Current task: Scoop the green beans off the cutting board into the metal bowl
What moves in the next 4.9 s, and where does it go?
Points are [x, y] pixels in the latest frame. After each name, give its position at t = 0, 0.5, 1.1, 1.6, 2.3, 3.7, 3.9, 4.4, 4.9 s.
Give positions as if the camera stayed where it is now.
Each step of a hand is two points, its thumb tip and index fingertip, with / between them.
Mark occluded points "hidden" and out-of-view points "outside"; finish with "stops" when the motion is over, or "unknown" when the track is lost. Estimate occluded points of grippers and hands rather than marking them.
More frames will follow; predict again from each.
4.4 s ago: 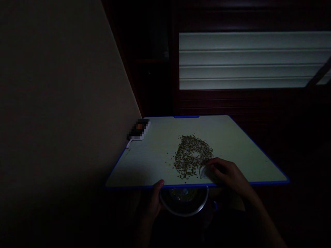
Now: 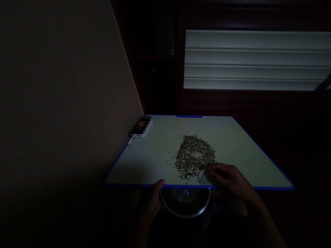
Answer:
clear plastic scoop: [205, 177] [204, 177] [205, 172] [204, 176] [204, 174] [203, 170] [204, 171] [203, 173] [201, 175]
right hand: [211, 174]/[206, 170] [211, 175]/[206, 171] [213, 169]/[207, 166] [210, 174]/[204, 170] [211, 170]/[206, 167] [210, 166]/[204, 165] [208, 167]/[204, 167] [208, 168]/[203, 167] [207, 171]/[202, 169]

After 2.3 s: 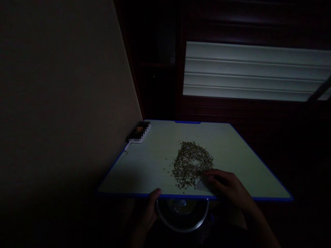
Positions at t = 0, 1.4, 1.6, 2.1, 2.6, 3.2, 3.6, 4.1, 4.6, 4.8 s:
right hand: [210, 179]/[204, 176] [208, 175]/[203, 173] [207, 176]/[202, 175] [207, 177]/[202, 175] [206, 180]/[200, 178] [204, 183]/[198, 181] [207, 176]/[201, 174] [205, 181]/[198, 179] [204, 182]/[198, 180] [205, 180]/[199, 175]

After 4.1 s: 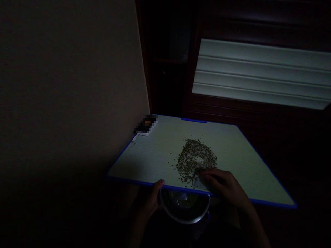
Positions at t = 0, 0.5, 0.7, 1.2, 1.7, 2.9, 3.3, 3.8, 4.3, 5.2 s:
right hand: [207, 178]/[201, 175] [207, 179]/[201, 177] [208, 177]/[202, 172] [207, 181]/[200, 171] [206, 181]/[200, 173] [206, 181]/[205, 178] [206, 182]/[207, 183] [207, 180]/[204, 181] [205, 182]/[202, 183] [207, 181]/[205, 184]

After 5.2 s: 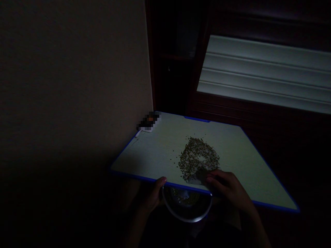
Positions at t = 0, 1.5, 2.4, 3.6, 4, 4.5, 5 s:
left hand: [163, 177]/[161, 168] [164, 177]/[163, 169] [164, 177]/[163, 169] [164, 178]/[166, 172] [164, 177]/[163, 170] [164, 177]/[166, 172] [165, 178]/[167, 173]

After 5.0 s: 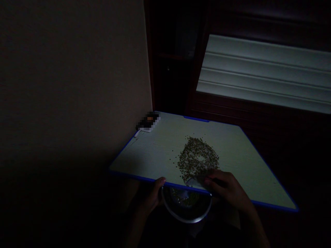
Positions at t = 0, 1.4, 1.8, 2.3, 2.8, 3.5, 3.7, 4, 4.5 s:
clear plastic scoop: [197, 180] [198, 180] [204, 176] [203, 177] [201, 179] [201, 180] [200, 180] [201, 175] [198, 177]
right hand: [207, 183]/[205, 185] [208, 183]/[208, 187] [212, 177]/[213, 183] [211, 179]/[211, 184] [210, 181]/[210, 186] [210, 181]/[211, 187] [210, 181]/[211, 187] [210, 179]/[209, 183] [207, 181]/[203, 180]

